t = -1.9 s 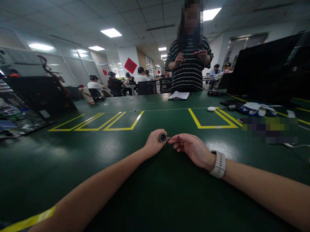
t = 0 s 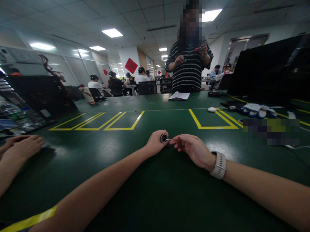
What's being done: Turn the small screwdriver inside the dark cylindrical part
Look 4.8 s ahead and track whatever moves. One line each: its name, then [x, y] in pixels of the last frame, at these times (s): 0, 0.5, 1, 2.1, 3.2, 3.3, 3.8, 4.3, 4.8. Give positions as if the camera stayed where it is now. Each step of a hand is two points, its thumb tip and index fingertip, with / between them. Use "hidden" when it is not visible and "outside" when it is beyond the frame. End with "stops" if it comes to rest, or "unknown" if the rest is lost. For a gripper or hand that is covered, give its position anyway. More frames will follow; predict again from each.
right hand: [180, 136]/[174, 139] [179, 137]/[173, 140] [179, 137]/[174, 141] [179, 139]/[174, 143] [180, 136]/[175, 140] [180, 136]/[175, 141] [175, 141]/[168, 142] [177, 141]/[172, 144] [178, 139]/[172, 143]

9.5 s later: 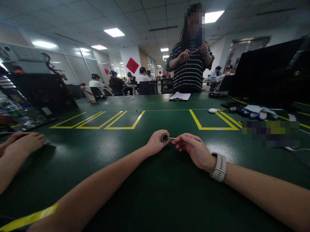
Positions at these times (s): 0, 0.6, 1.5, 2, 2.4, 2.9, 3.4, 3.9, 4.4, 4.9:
small purple-handled screwdriver: [180, 140] [180, 141] [184, 141] [183, 142] [180, 139] [183, 139] [184, 140] [183, 139] [188, 140] [183, 143]
right hand: [182, 136]/[177, 141] [180, 139]/[175, 144] [178, 140]/[172, 142] [177, 140]/[171, 143] [181, 135]/[176, 138] [183, 135]/[180, 140] [182, 136]/[179, 141] [178, 138]/[175, 141] [182, 137]/[180, 142] [175, 141]/[173, 146]

